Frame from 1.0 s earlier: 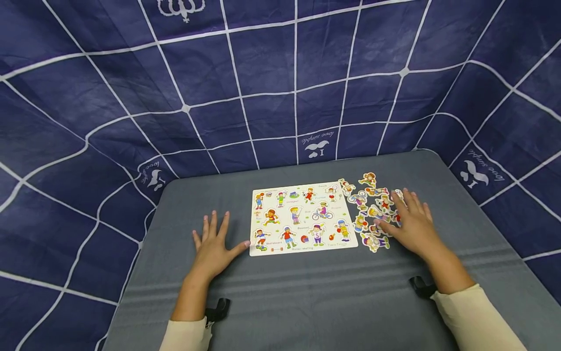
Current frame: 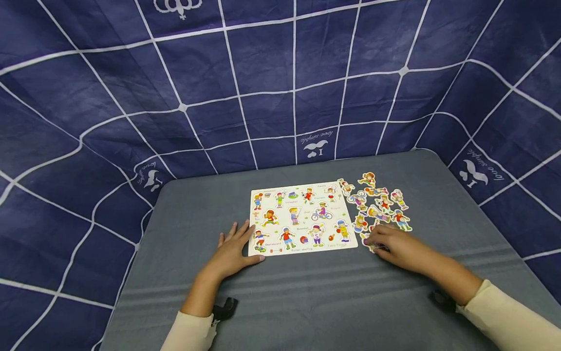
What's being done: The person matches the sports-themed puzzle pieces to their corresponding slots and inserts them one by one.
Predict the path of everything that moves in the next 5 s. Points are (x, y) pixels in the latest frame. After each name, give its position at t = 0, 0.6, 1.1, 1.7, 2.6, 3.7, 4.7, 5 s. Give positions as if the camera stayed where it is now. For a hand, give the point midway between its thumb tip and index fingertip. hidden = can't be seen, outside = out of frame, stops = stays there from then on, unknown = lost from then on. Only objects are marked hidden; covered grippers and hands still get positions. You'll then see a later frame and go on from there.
purple-capped child puzzle piece: (371, 242) (371, 242) (370, 242) (355, 242) (322, 235) (317, 235) stops
right hand: (369, 249) (373, 247) (371, 248) (350, 243) (319, 235) (315, 238) (341, 220) (361, 215)

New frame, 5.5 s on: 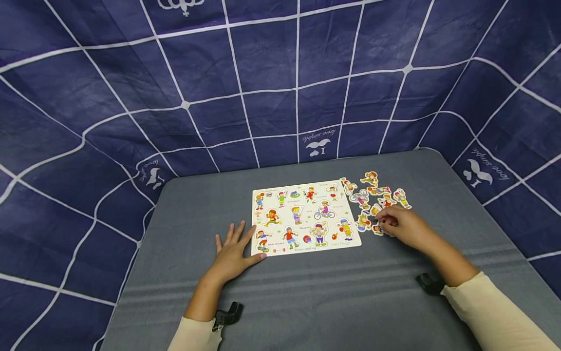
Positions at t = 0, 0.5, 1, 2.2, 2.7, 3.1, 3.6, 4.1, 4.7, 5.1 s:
skateboarding child puzzle piece: (380, 229) (380, 229) (380, 228) (342, 232) (316, 231) (296, 232) (274, 234) (261, 238) stops
right hand: (379, 224) (381, 230) (382, 230) (339, 230) (313, 227) (293, 229) (270, 231) (256, 241) stops

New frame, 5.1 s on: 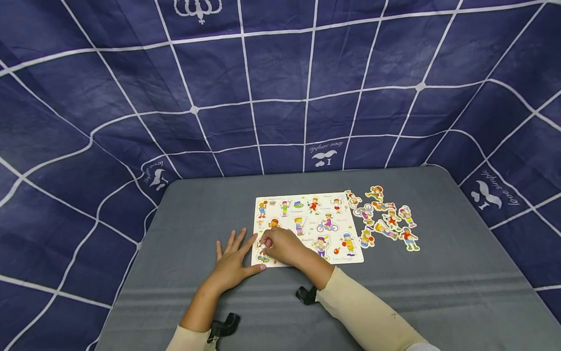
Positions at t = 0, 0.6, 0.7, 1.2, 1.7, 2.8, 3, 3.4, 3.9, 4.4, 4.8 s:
right hand: (259, 251) (258, 250) (258, 248) (267, 228) (308, 220) (362, 229) (366, 239) (366, 241) (366, 242) (364, 238) (358, 240)

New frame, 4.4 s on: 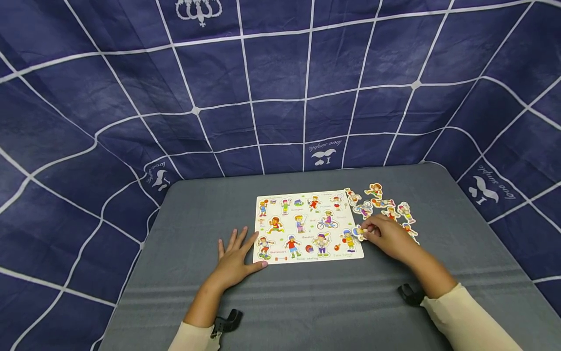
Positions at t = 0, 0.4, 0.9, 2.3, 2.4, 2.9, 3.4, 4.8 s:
blue-capped ball player puzzle piece: (360, 233) (356, 234) (348, 238) stops
right hand: (363, 234) (357, 236) (349, 241) (349, 240) (352, 237) (373, 222) (382, 225) (380, 227)

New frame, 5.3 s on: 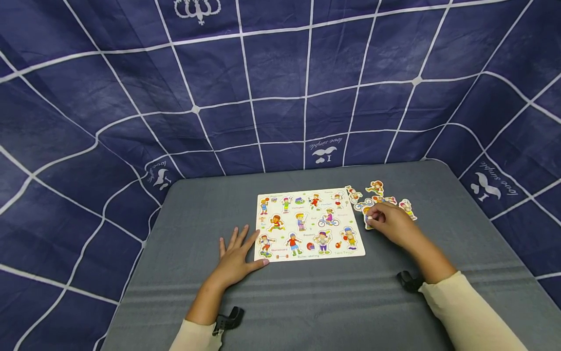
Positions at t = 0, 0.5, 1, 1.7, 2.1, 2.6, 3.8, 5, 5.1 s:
blond racket player puzzle piece: (369, 217) (350, 217) (326, 217) (302, 220) stops
right hand: (368, 221) (348, 221) (322, 220) (298, 223) (297, 224) (298, 225) (310, 213) (378, 207) (384, 208)

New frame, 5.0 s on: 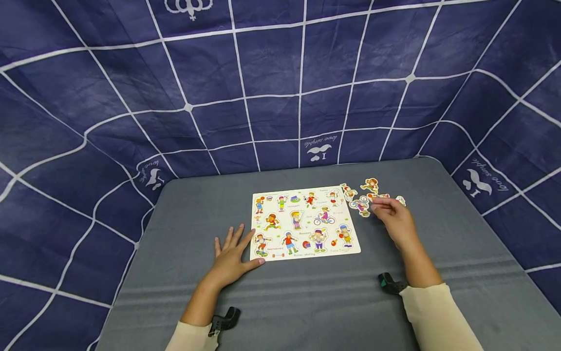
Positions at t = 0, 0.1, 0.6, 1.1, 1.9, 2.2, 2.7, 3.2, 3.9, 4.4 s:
red-shirted skater puzzle piece: (404, 228) (404, 228) (404, 228) (403, 228) (400, 224) (386, 221) (352, 218) (324, 222) (296, 232) (290, 240)
right hand: (373, 205) (379, 205) (404, 212) (404, 230) (400, 228) (385, 223) (352, 221) (323, 226) (293, 237) (286, 247)

